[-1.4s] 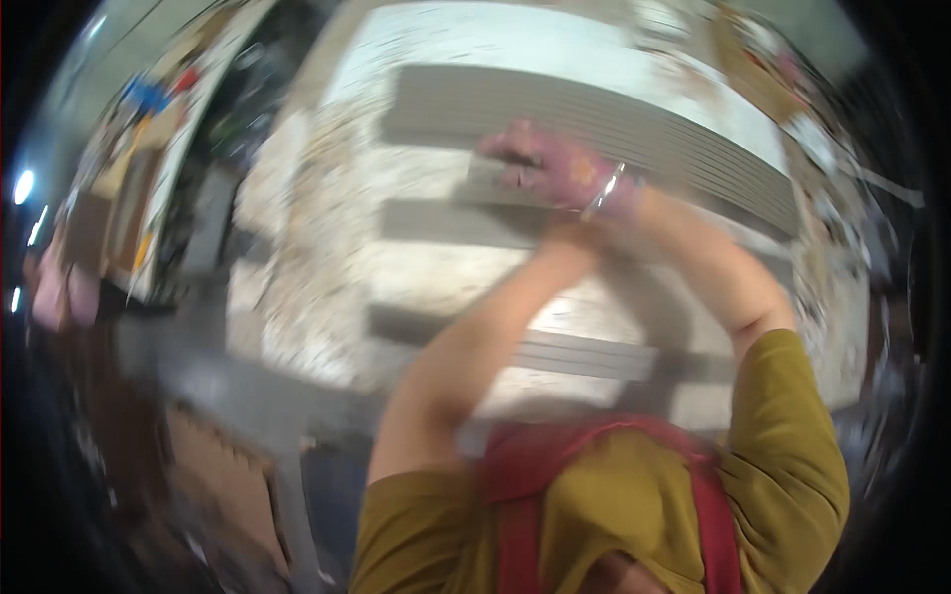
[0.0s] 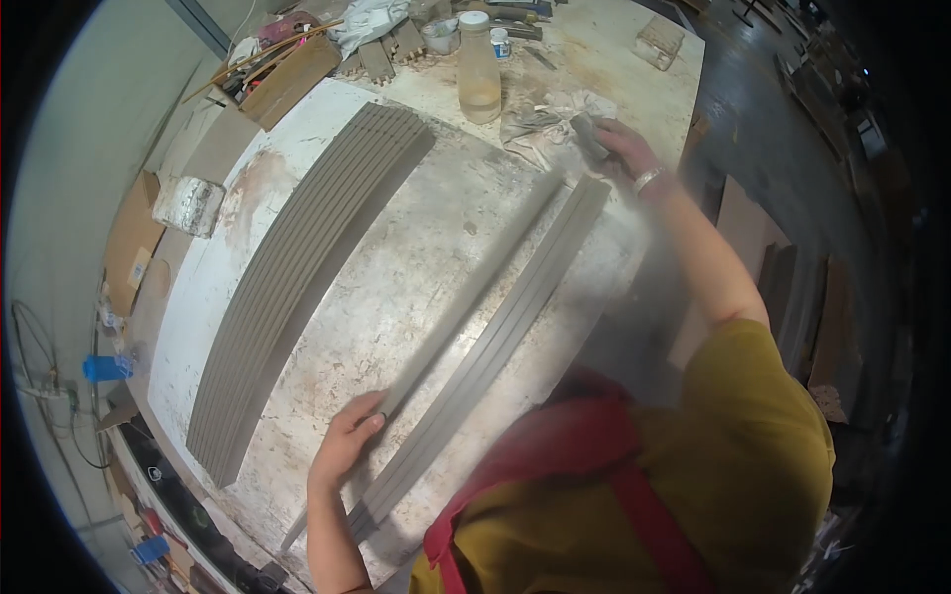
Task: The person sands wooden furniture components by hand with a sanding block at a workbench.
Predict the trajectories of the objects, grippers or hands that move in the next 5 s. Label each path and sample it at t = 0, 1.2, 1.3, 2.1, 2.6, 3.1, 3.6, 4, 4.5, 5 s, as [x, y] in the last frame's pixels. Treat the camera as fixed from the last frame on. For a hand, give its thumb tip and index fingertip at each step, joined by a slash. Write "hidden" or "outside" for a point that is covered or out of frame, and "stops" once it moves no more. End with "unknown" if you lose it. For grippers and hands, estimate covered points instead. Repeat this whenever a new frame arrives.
small grey sanding block: [588, 138] [517, 124] [522, 126] [552, 148] [521, 140] [489, 158] [344, 317] [261, 507] [245, 497] [234, 498]
long grey wooden slat: [449, 327] [432, 342] [437, 340] [476, 377] [464, 366] stops
long grey wooden slat: [315, 275] [334, 307] [334, 305] [334, 305] [337, 308] [345, 311] [336, 367] [337, 375] [338, 383] [315, 373]
left hand: [384, 418]/[386, 399] [359, 373]/[333, 344] [389, 399]/[369, 368] [425, 404]/[429, 387] [334, 357]/[305, 334] [339, 358]/[313, 334] [346, 407]/[305, 386] [335, 400]/[301, 386] [339, 399]/[324, 392] [300, 378]/[292, 371]
right hand: [597, 132]/[585, 124] [525, 119]/[515, 112] [529, 117]/[519, 110] [556, 143]/[551, 135] [526, 141]/[525, 131] [494, 161]/[487, 150] [354, 327]/[337, 317] [265, 507]/[259, 509] [244, 493]/[236, 495] [233, 496]/[226, 492]

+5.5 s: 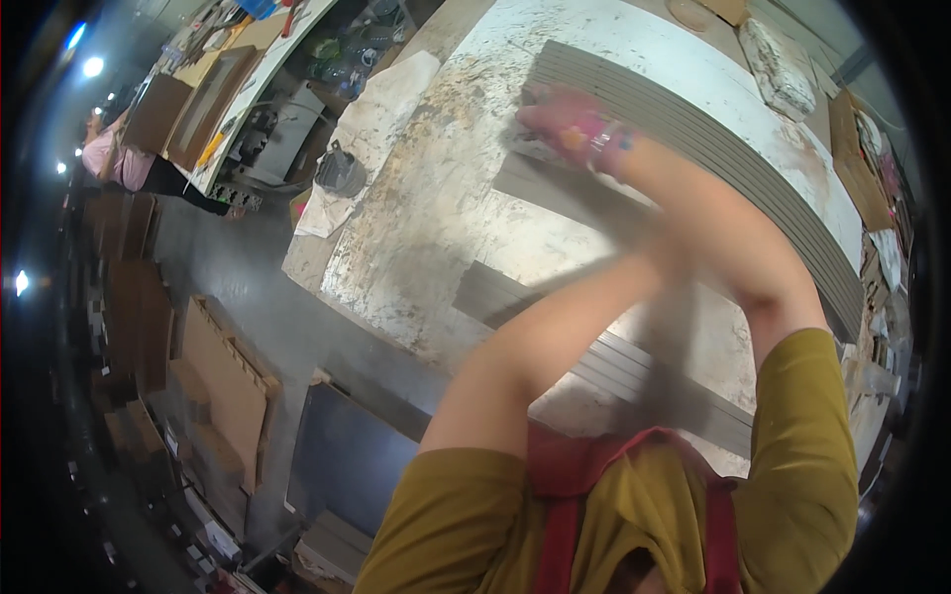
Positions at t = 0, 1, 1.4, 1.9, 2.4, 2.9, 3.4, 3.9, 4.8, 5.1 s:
small grey sanding block: [525, 137] [835, 355] [837, 412] [824, 440] [832, 421] [836, 344] [821, 375] [547, 175] [504, 189] [607, 159]
long grey wooden slat: [632, 226] [680, 256] [676, 242] [656, 356] [635, 352] stops
long grey wooden slat: hidden [738, 215] [738, 215] [738, 215] [733, 211] [710, 248] [681, 262] [639, 253] [615, 263] [606, 236]
left hand: [709, 263]/[723, 231] [703, 292]/[728, 255] [715, 292]/[746, 258] [723, 390]/[715, 375] [749, 271]/[773, 233] [727, 278]/[749, 245] [730, 331]/[758, 287] [709, 299]/[727, 266] [709, 279]/[719, 257] [700, 266]/[708, 242]
right hand: [531, 115]/[534, 115] [836, 363]/[838, 356] [839, 421]/[839, 408] [827, 449]/[829, 435] [832, 432]/[833, 421] [838, 348]/[839, 343] [827, 382]/[829, 364] [563, 182]/[545, 170] [518, 192]/[509, 186] [615, 164]/[611, 142]

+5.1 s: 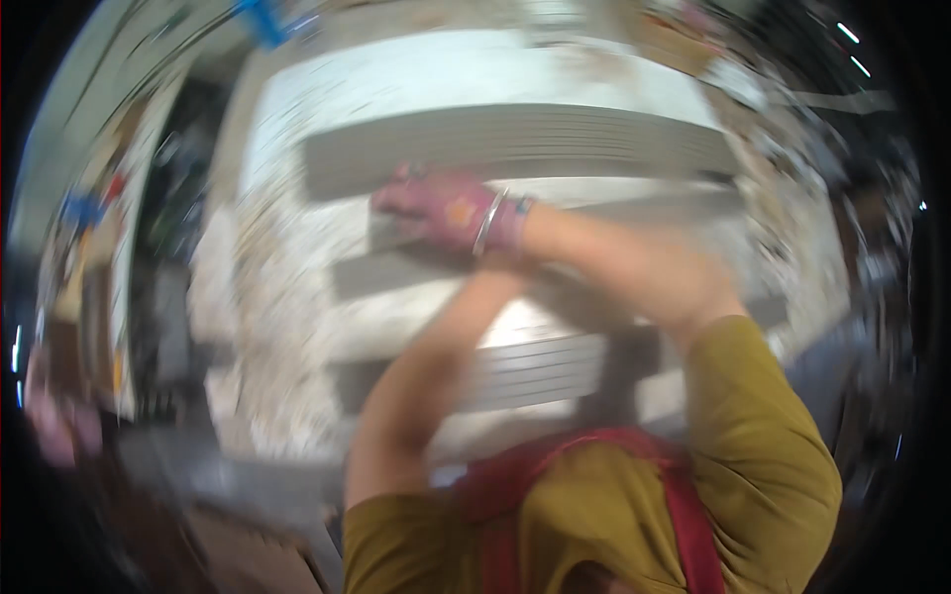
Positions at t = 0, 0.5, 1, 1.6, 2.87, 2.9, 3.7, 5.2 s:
small grey sanding block: [389, 227] [772, 250] [768, 261] [793, 281] [752, 256] [754, 261] [321, 283] [768, 248]
long grey wooden slat: [468, 260] [565, 235] [559, 231] [593, 308] [551, 329] stops
long grey wooden slat: hidden [574, 150] [574, 150] [574, 150] [577, 220] [573, 220] [490, 278] [578, 227]
left hand: [551, 244]/[547, 217] [587, 264]/[584, 221] [575, 267]/[586, 219] [630, 328]/[628, 317] [577, 246]/[580, 202] [575, 245]/[579, 202] [557, 262]/[552, 225] [557, 258]/[563, 211]
right hand: [398, 227]/[386, 209] [777, 250]/[778, 241] [769, 267]/[766, 261] [800, 283]/[798, 271] [754, 256]/[751, 247] [758, 267]/[754, 258] [334, 280]/[326, 278] [771, 252]/[770, 244]

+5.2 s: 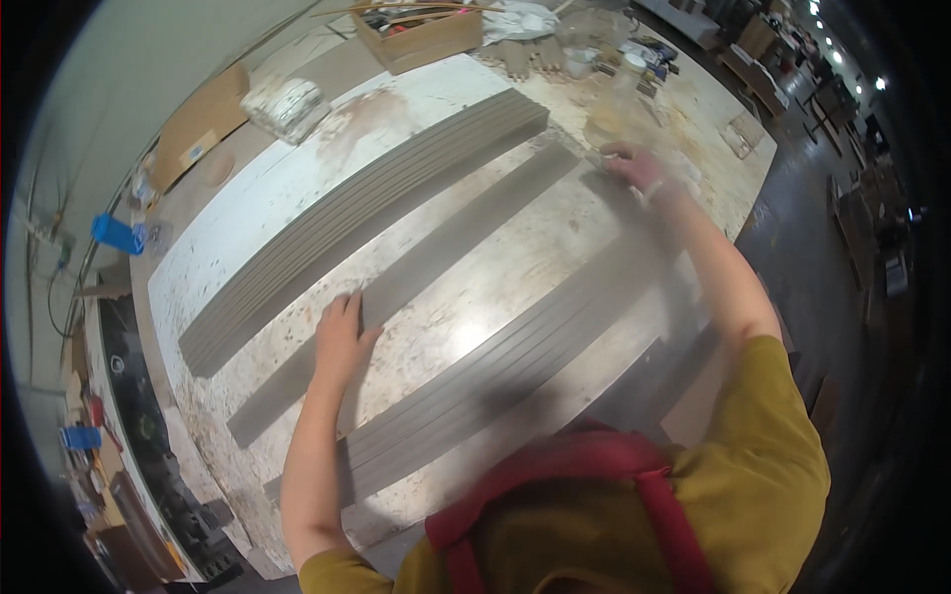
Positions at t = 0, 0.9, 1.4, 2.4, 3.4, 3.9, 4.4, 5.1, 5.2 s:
small grey sanding block: [600, 162] [510, 162] [223, 438] [514, 229] [505, 267] [493, 260] [577, 138] [547, 153] [485, 192]
long grey wooden slat: [407, 276] [395, 290] [385, 344] [432, 325] [472, 340] stops
long grey wooden slat: [354, 221] [354, 221] [354, 221] [354, 221] [354, 221] [340, 235] [389, 256] [397, 282] [389, 298]
left hand: [377, 333]/[357, 293] [377, 335]/[357, 295] [380, 330]/[361, 295] [437, 356]/[428, 330] [256, 487]/[248, 505] [335, 277]/[300, 240] [370, 293]/[349, 258] [390, 312]/[370, 274] [401, 318]/[376, 277]
right hand: [604, 164]/[603, 155] [519, 165]/[510, 147] [225, 437]/[228, 436] [518, 229]/[511, 201] [509, 262]/[502, 243] [503, 259]/[493, 240] [584, 141]/[583, 131] [550, 153]/[544, 140] [492, 192]/[478, 176]

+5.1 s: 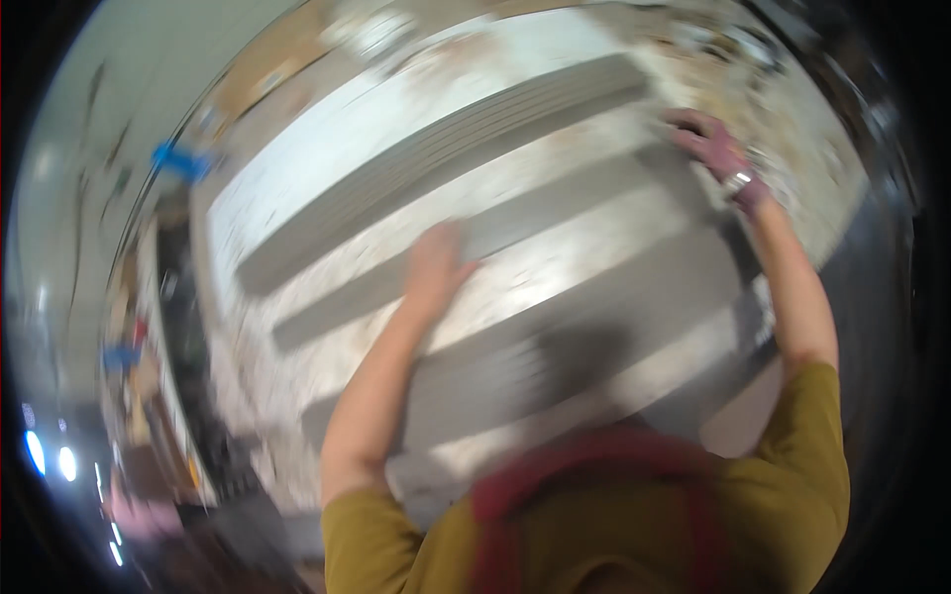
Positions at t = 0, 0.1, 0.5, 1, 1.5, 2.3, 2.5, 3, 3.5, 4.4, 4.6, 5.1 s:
small grey sanding block: [667, 135] [602, 162] [278, 349] [291, 299] [629, 219] [659, 168] [712, 147] [649, 168] [686, 147] [681, 131] [714, 179] [467, 201]
long grey wooden slat: [483, 233] [464, 252] [413, 299] [454, 275] [503, 244] [515, 218] [518, 212] [515, 214] [517, 213] [513, 221] [513, 221] [449, 254]
left hand: [475, 266]/[461, 222] [486, 274]/[467, 227] [415, 280]/[418, 247] [444, 273]/[414, 245] [455, 323]/[429, 266] unknown
right hand: [672, 136]/[665, 121] [611, 164]/[596, 143] [288, 342]/[280, 341] [295, 302]/[284, 279] [628, 226]/[629, 194] [666, 173]/[657, 157] [714, 147]/[715, 138] [656, 173]/[656, 146] [679, 145]/[687, 139] [682, 135]/[683, 124] [716, 181]/[712, 173] [465, 219]/[451, 198]

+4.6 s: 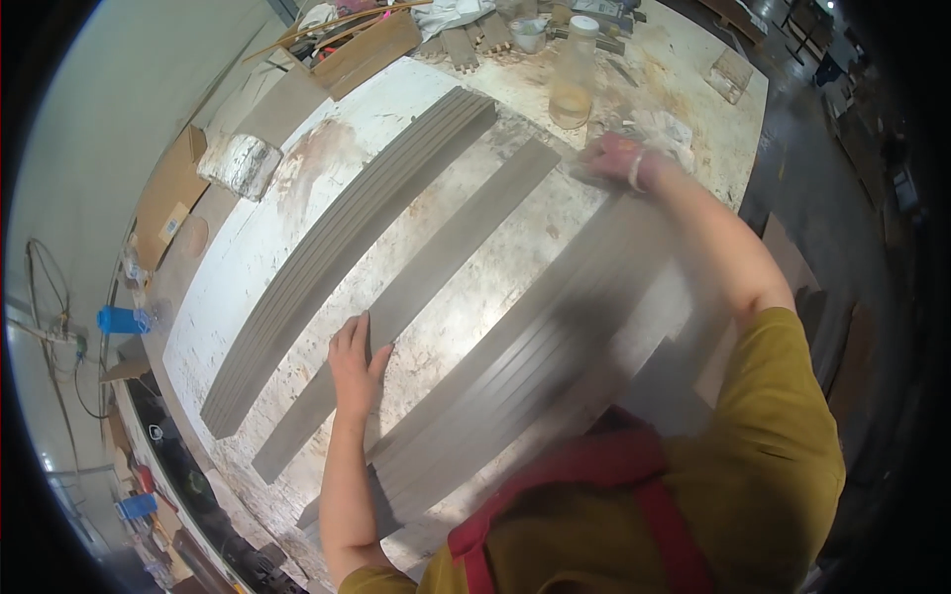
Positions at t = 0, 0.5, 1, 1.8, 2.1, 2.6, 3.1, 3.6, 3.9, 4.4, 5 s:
small grey sanding block: [585, 169] [335, 315] [252, 458] [276, 394] [382, 367] [473, 252] [562, 144] [540, 134] [536, 141] [551, 149] [256, 480]
long grey wooden slat: [404, 296] [392, 309] [367, 345] [403, 289] [390, 304] [460, 352] stops
long grey wooden slat: [336, 258] [336, 258] [336, 258] [336, 258] [336, 258] [336, 258] [365, 272] [396, 312] [397, 308] [392, 310] [370, 364]
left hand: [389, 349]/[364, 317] [370, 382]/[331, 354] [352, 368]/[328, 353] [370, 361]/[345, 336] [353, 384]/[338, 355] [340, 343]/[315, 304] [347, 329]/[318, 303] [380, 371]/[347, 341] [376, 369]/[344, 339] [378, 364]/[344, 334] [370, 380]/[334, 351]
right hand: [586, 172]/[583, 163] [339, 333]/[324, 315] [255, 458]/[251, 455] [283, 399]/[267, 380] [396, 380]/[379, 344] [476, 257]/[472, 236] [554, 140]/[557, 125] [544, 132]/[544, 120] [539, 146]/[535, 135] [542, 138]/[541, 127] [256, 477]/[248, 473]

